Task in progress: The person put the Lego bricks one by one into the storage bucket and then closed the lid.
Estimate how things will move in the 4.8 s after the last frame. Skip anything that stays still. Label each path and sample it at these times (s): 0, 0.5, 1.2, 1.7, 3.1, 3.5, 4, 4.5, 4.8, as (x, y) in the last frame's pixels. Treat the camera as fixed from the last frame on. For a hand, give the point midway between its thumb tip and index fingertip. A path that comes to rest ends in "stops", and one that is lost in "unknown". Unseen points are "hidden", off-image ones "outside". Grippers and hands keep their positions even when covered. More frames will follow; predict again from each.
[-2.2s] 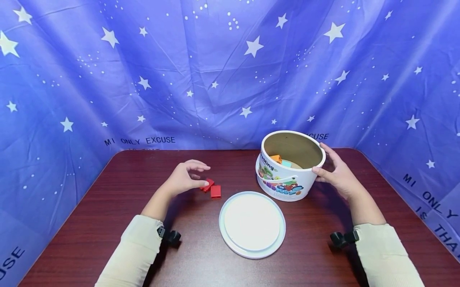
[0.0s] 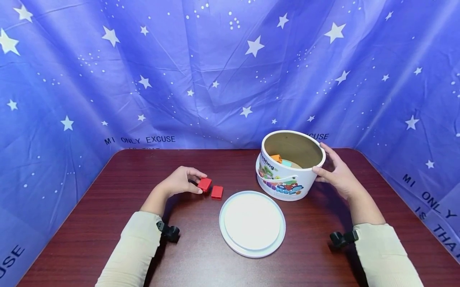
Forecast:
red building brick: (205, 185) (207, 177) (221, 164) (231, 157) hidden hidden hidden hidden hidden
left hand: (207, 186) (209, 178) (223, 166) (234, 160) (281, 146) (279, 148) (266, 157) (250, 166) (243, 170)

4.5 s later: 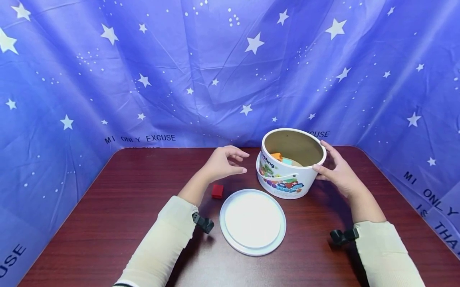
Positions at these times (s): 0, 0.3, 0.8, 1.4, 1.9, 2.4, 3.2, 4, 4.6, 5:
red building brick: (217, 191) (217, 191) (217, 191) (217, 190) (217, 193) (218, 190) (226, 182) (241, 170) (255, 157) (266, 147)
left hand: (251, 164) (243, 169) (233, 178) (225, 191) (222, 196) (221, 192) (229, 184) (244, 172) (259, 158) (270, 149)

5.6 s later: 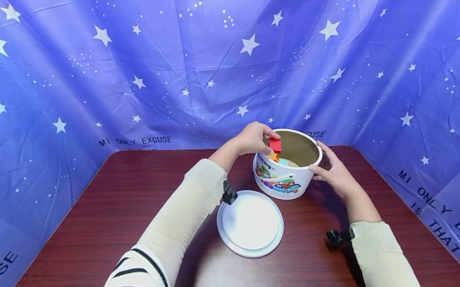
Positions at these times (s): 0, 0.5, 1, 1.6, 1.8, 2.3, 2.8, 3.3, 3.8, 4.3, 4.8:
red building brick: (275, 145) (288, 158) stops
left hand: (280, 147) (287, 141) (283, 145) (263, 154) (255, 157) (237, 169) (223, 183) (214, 201) (213, 209) (222, 217) (221, 214)
right hand: (318, 155) (318, 154) (318, 154) (323, 161) (324, 165) (321, 176) (315, 187) (301, 199) (289, 208) (282, 217) (279, 215)

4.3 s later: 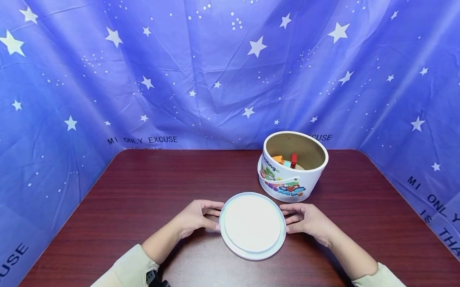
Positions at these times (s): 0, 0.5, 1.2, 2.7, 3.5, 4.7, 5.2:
round white bucket lid: (253, 226) (251, 221) (249, 213) (284, 166) (296, 153) stops
left hand: (226, 218) (225, 215) (222, 207) (243, 162) (264, 151) (272, 149) (276, 148)
right hand: (286, 220) (284, 218) (287, 212) (322, 181) (336, 160) (331, 150) (324, 154)

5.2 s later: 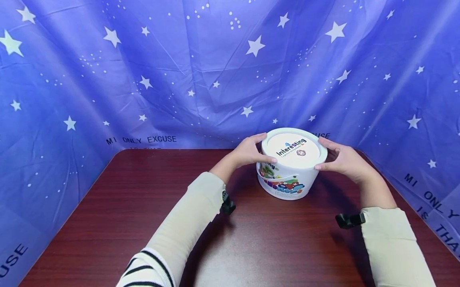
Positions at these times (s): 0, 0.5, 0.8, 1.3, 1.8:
left hand: (274, 147) (275, 147) (275, 148) (272, 152) (250, 163)
right hand: (322, 153) (321, 154) (321, 155) (322, 158) (329, 168)

